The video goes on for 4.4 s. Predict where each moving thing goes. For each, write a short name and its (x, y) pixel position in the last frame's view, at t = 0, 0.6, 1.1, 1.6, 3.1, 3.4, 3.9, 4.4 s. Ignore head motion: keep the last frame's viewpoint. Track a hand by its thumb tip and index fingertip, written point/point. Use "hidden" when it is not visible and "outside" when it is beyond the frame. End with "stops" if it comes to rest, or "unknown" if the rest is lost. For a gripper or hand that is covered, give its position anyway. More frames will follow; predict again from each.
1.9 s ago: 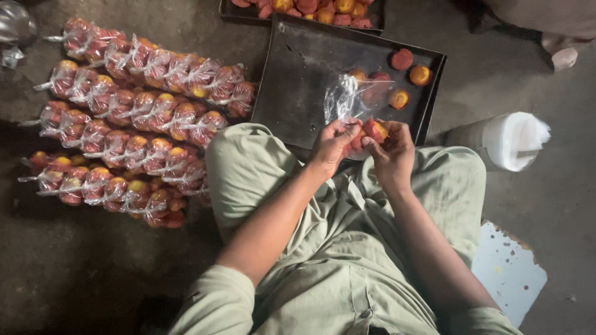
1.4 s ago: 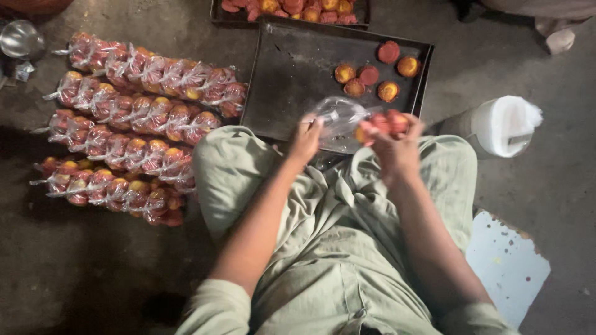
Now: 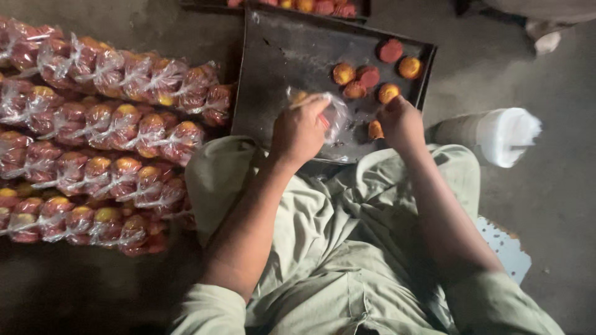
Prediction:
clear plastic bag: (321, 114) (311, 94) (310, 95) (340, 120) (435, 202) (414, 199) (362, 235) (418, 191)
stack of cupcakes in pink liners: (315, 112) (308, 98) (308, 98) hidden hidden hidden hidden hidden
yellow cupcake in pink liner: (388, 93) (388, 92) (361, 73) (359, 125) hidden hidden hidden hidden
cupcake in pink liner: (369, 76) (369, 76) (368, 67) (365, 114) hidden hidden hidden hidden
left hand: (317, 112)/(329, 96) (297, 98)/(307, 77) (299, 100)/(307, 78) (335, 128)/(351, 100) (460, 231)/(462, 223) (412, 197)/(423, 183) (344, 238)/(347, 251) (443, 229)/(441, 212)
right hand: (375, 116)/(379, 111) (381, 87)/(396, 81) (358, 83)/(363, 61) (353, 138)/(365, 114) (452, 257)/(455, 251) (425, 220)/(438, 209) (402, 256)/(389, 239) (434, 225)/(445, 203)

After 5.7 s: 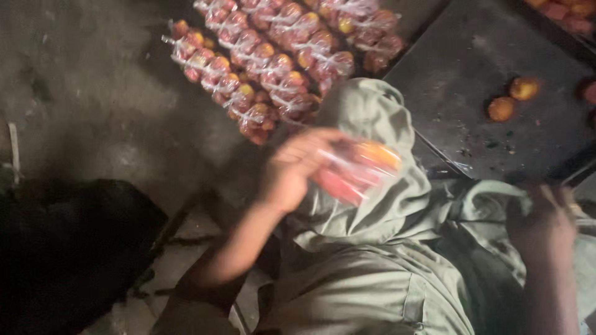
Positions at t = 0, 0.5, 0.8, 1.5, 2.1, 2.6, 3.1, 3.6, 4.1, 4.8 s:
clear plastic bag: (359, 169) (263, 143) (266, 129) (268, 141) stops
clear plastic bag: hidden hidden hidden (494, 163) (473, 154) (484, 165) (516, 162) (462, 176) (504, 183) (517, 100)
left hand: (320, 158)/(333, 156) (245, 131)/(250, 130) (260, 124)/(238, 121) (358, 117)/(361, 98) (477, 142)/(472, 144) (477, 157)/(474, 152) (468, 142)/(465, 144) (455, 157)/(448, 157) (470, 184)/(496, 168) (488, 123)/(501, 70)
right hand: (505, 205)/(509, 193) (447, 192)/(451, 171) (461, 170)/(466, 158) (488, 157)/(486, 163) (511, 197)/(532, 180) (479, 185)/(518, 158) (578, 183)/(568, 180) (463, 186)/(467, 183) (513, 188)/(526, 170) outside

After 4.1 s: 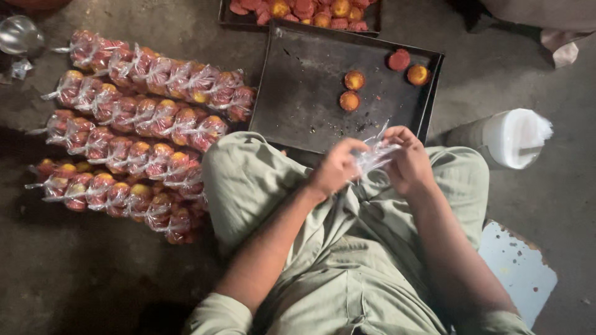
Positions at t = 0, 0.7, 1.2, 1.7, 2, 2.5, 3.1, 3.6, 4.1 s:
clear plastic bag: (372, 156) (339, 97) (358, 78) (342, 67) (337, 86) (332, 134) (383, 161) (323, 107) (306, 85)
cupcake in pink liner: (399, 60) (399, 60) (396, 61) (375, 88) (383, 110) (406, 134) hidden hidden hidden
yellow cupcake in pink liner: (418, 74) (415, 76) (399, 79) (382, 83) (390, 106) (422, 123) hidden hidden hidden
yellow cupcake in pink liner: (349, 100) (349, 100) (355, 98) (361, 96) (371, 115) (387, 141) hidden hidden hidden
left hand: (351, 170)/(359, 149) (333, 121)/(315, 83) (354, 114)/(344, 93) (350, 97)/(352, 88) (356, 113)/(359, 106) (319, 130)/(314, 138) (374, 158)/(388, 148) (317, 106)/(328, 89) (300, 91)/(306, 70)
right hand: (382, 155)/(381, 139) (404, 86)/(410, 69) (392, 70)/(398, 54) (380, 84)/(391, 67) (369, 120)/(394, 95) (392, 148)/(425, 114) (346, 160)/(339, 149) (380, 141)/(384, 140) (345, 83)/(347, 64)

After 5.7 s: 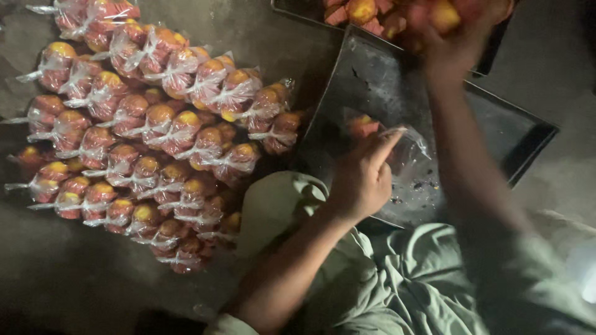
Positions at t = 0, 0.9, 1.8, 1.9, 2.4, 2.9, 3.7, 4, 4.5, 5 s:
clear plastic bag: (389, 141) (442, 272) (477, 303) (479, 301) (484, 299) outside (394, 324) (458, 302) (474, 305) (479, 312)
handful of cupcakes in pink liners: (442, 17) (458, 280) hidden hidden hidden hidden hidden hidden hidden hidden
left hand: (380, 159)/(401, 128) (444, 271)/(465, 261) outside outside outside outside outside outside/(438, 328) outside outside
right hand: (433, 25)/outside (450, 298)/(450, 275) outside/(529, 314) outside/(530, 320) outside outside outside outside outside outside

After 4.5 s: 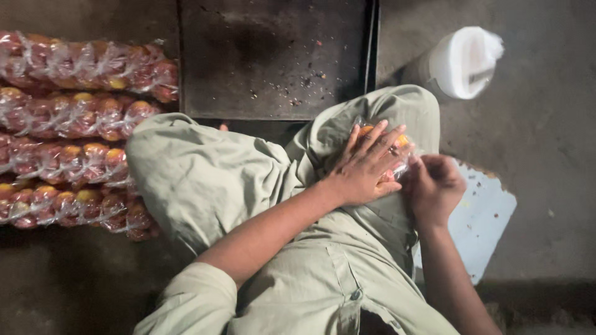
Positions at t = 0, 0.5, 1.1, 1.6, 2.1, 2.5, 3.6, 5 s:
clear plastic bag: (384, 152) (384, 152) (147, 211) (156, 231) stops
dark baking tray with crumbs: (277, 48) (277, 48) (277, 48) (277, 48) (277, 48) (275, 39) (280, 47) (275, 82)
left hand: (396, 189)/(410, 147) (397, 188)/(416, 164) (110, 232)/(120, 218) (125, 234)/(134, 233) (116, 154)/(99, 146) (207, 53)/(182, 36) (231, 74)/(208, 59) (246, 62)/(246, 32)
right hand: (415, 161)/(419, 159) (401, 187)/(393, 178) (321, 148)/(314, 132) (309, 159)/(303, 145) (310, 142)/(304, 132) outside outside (383, 49)/(387, 38)

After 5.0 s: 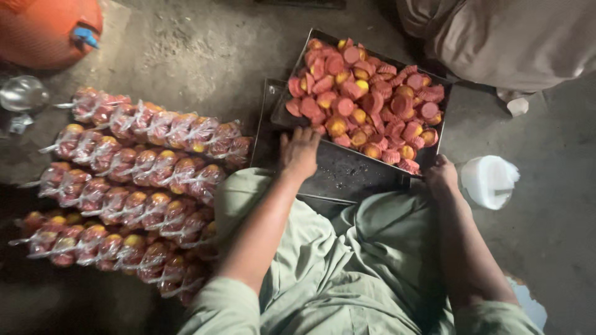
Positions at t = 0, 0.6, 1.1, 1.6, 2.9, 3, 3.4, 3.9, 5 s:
clear plastic bag: hidden hidden (490, 197) (417, 189) (357, 210) (356, 205) (344, 215) (345, 209) (311, 112)
metal tray heaped with cupcakes: (365, 102) (348, 132) stops
left hand: (311, 154)/(316, 133) (309, 191)/(308, 186) (317, 200)/(313, 196) (382, 234)/(382, 216) (336, 205)/(337, 202) (329, 196)/(331, 193) (302, 172)/(297, 187) (337, 200)/(333, 201) (312, 153)/(307, 123)
right hand: (419, 162)/(421, 155) (420, 173)/(425, 174) (482, 200)/(486, 205) (399, 232)/(406, 232) (385, 202)/(383, 205) (390, 202)/(390, 206) (389, 198)/(396, 183) (367, 214)/(373, 205) (334, 151)/(343, 138)

